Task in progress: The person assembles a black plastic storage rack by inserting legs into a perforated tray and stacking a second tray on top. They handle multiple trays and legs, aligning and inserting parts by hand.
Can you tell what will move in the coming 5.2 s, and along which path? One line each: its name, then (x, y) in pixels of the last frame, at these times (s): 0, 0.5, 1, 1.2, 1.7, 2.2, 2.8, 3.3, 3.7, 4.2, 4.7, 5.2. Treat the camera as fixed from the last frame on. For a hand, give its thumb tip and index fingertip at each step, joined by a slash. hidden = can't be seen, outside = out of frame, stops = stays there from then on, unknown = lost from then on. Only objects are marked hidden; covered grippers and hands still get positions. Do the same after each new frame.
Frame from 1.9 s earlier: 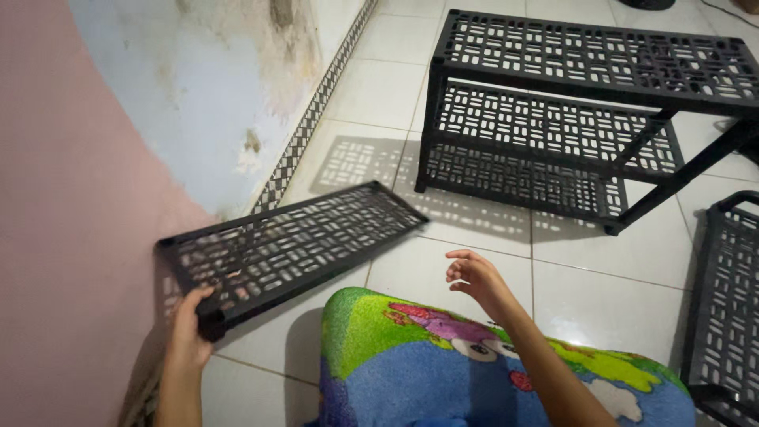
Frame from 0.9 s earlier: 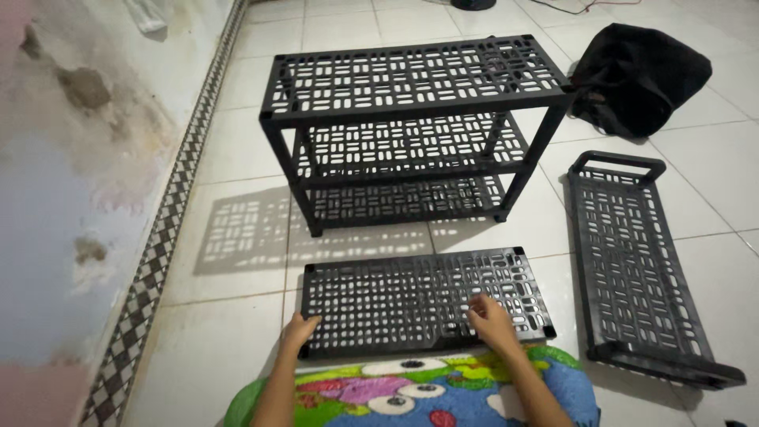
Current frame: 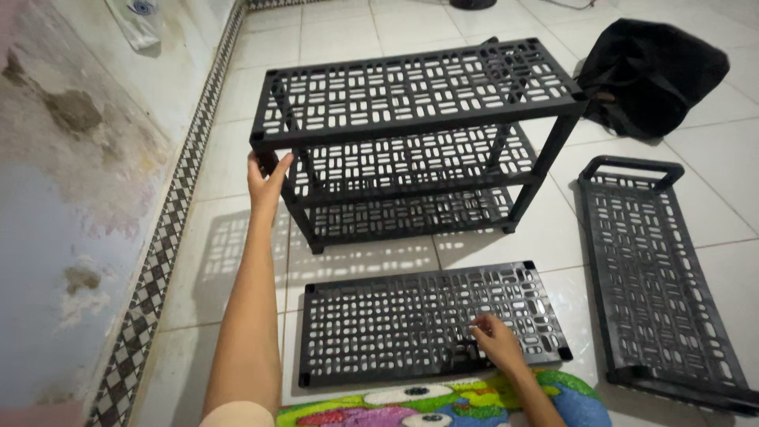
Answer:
black three-tier rack: (409, 142) (398, 159) (246, 192) (197, 210) (195, 280) stops
black plastic leg: hidden hidden hidden hidden hidden hidden hidden hidden outside (392, 337) (332, 331) (335, 363)
black plastic leg: hidden hidden hidden hidden hidden hidden hidden hidden hidden (427, 353) (482, 273) (419, 309)
black plastic leg: hidden hidden hidden hidden hidden hidden hidden hidden hidden hidden (467, 314) (458, 301)
left hand: (289, 163)/(268, 152) (276, 187)/(275, 190) (198, 270)/(186, 272) (181, 283)/(179, 291) (368, 378)/(328, 370) (361, 381)/(347, 372) (459, 371)/(451, 354) (409, 408)/(400, 387) outside (411, 363)/(400, 339) (319, 330)/(300, 318) (288, 335)/(294, 345)
right hand: (473, 331)/(475, 326) (477, 319)/(477, 316) (491, 325)/(490, 320) (523, 321)/(522, 313) outside outside outside outside outside (409, 356)/(407, 336) (467, 280)/(477, 275) (421, 330)/(420, 316)

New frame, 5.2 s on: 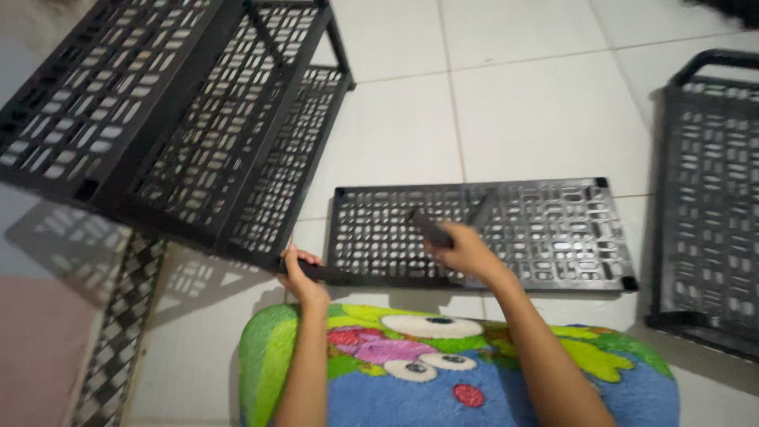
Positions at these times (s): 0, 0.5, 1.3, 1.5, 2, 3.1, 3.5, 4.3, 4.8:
black plastic leg: (338, 276) (319, 279) (313, 278) (325, 279) (307, 288) (308, 268) (312, 269) (307, 265) (306, 267)
black plastic leg: (432, 230) (412, 282) (414, 282) (415, 283) (414, 281) (411, 283) (409, 282) stops
left hand: (291, 244)/(296, 255) (273, 256)/(280, 274) (323, 255)/(322, 270) (337, 258)/(334, 273) (313, 263)/(315, 278) (320, 252)/(320, 260) (325, 250)/(325, 264) (320, 248)/(320, 260) (320, 250)/(319, 263)
right hand: (432, 252)/(433, 238) (430, 306)/(414, 273) (430, 304)/(414, 270) (430, 297)/(412, 269) (430, 296)/(413, 269) (428, 298)/(418, 274) stops

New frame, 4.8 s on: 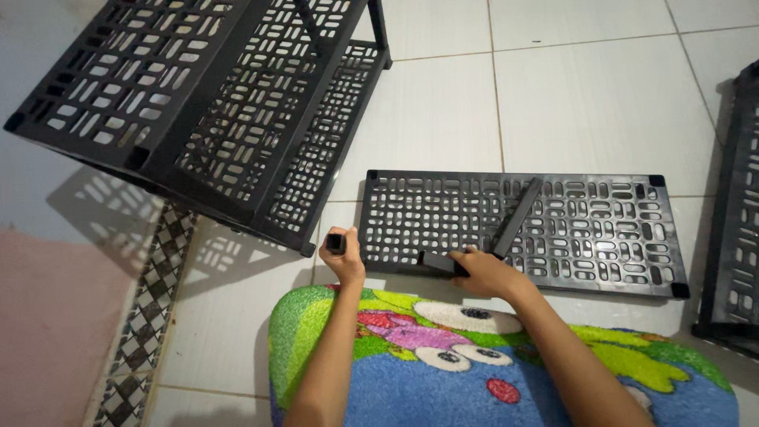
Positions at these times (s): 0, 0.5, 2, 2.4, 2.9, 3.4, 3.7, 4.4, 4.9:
black plastic leg: (338, 246) (336, 243) (346, 245) (349, 245) (331, 223) (362, 237) stops
black plastic leg: (442, 263) (443, 260) (446, 260) (443, 264) (620, 237) (758, 262) outside outside outside
left hand: (352, 229)/(351, 242) (350, 226)/(349, 241) (360, 228)/(357, 242) (363, 228)/(359, 245) (343, 207)/(324, 206) (512, 278)/(483, 218) (509, 276)/(476, 225) stops
right hand: (456, 284)/(451, 255) (454, 283)/(451, 254) (454, 279)/(453, 250) (459, 284)/(451, 256) (605, 246)/(602, 225) outside outside outside outside

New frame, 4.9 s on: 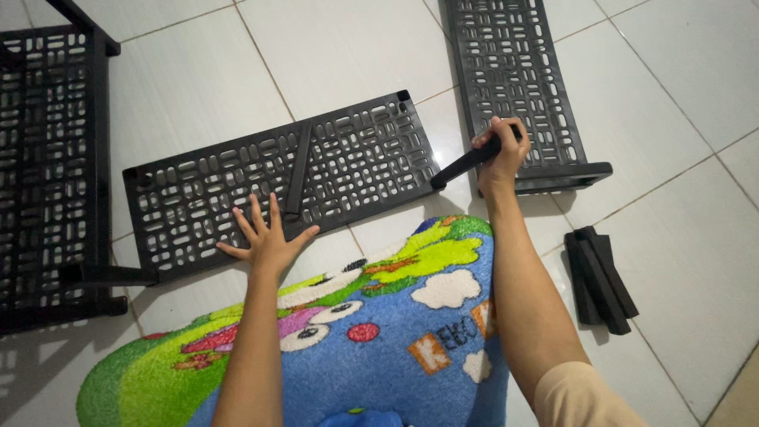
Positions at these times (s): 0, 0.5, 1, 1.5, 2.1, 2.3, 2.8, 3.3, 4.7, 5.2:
black plastic leg: (474, 158) (459, 160) (447, 167) (447, 168) (448, 162) (446, 165) (447, 169) (452, 164) (456, 163) (450, 174)
right hand: (497, 120)/(498, 130) (487, 116)/(473, 131) (459, 128)/(456, 149) (455, 126)/(455, 151) (461, 122)/(455, 151) (456, 133)/(449, 161) (460, 136)/(450, 163) (463, 132)/(455, 157) (471, 128)/(458, 157) (453, 146)/(451, 171)

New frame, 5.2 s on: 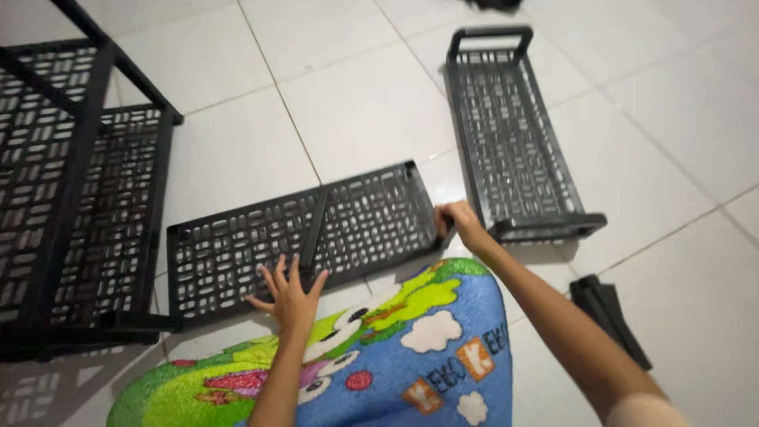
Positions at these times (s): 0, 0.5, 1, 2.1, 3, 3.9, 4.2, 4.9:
black plastic leg: (445, 231) (441, 251) stops
black plastic leg: (314, 231) (311, 243) (345, 140) (412, 124) (450, 86) (454, 55) (456, 47) (88, 86)
left hand: (326, 273)/(296, 255) (309, 271)/(291, 260) (338, 102)/(330, 123) (401, 132)/(397, 139) (431, 139)/(422, 147) (422, 138)/(417, 147) (427, 138)/(420, 149) (272, 290)/(249, 251)
right hand: (445, 207)/(446, 229) (335, 190)/(336, 195) (338, 240)/(340, 233) (370, 174)/(366, 187) (390, 174)/(384, 186) (389, 174)/(383, 185) (389, 178)/(382, 188) (336, 293)/(353, 294)

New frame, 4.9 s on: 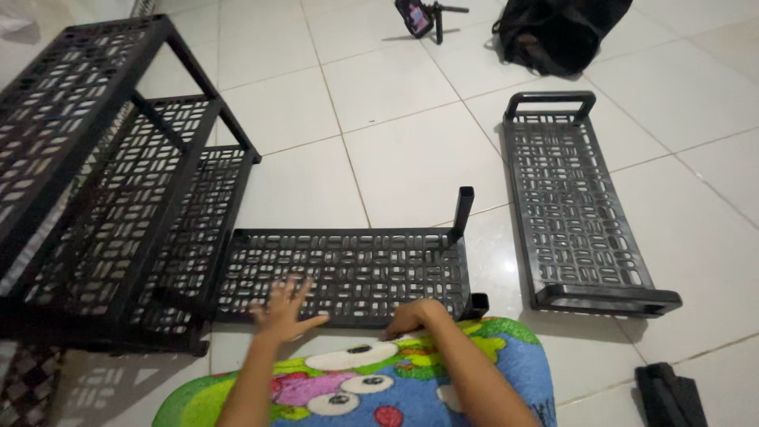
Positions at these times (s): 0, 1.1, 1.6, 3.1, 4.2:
black perforated tray: (342, 278) (356, 244) (380, 239) stops
black plastic leg: (184, 304) (288, 352) (431, 322) (437, 324) (437, 324)
black plastic leg: hidden hidden hidden (570, 339) (346, 311)
bunch of black plastic legs: (670, 395) (670, 395) (670, 395) (574, 404) (552, 423)
left hand: (324, 322)/(307, 283) (310, 360)/(308, 340) (430, 341)/(423, 305) (391, 344)/(396, 335) (336, 341)/(330, 321)
right hand: (382, 333)/(397, 336) (379, 264)/(391, 246) (466, 241)/(467, 225) (559, 350)/(581, 344) (367, 295)/(374, 279)

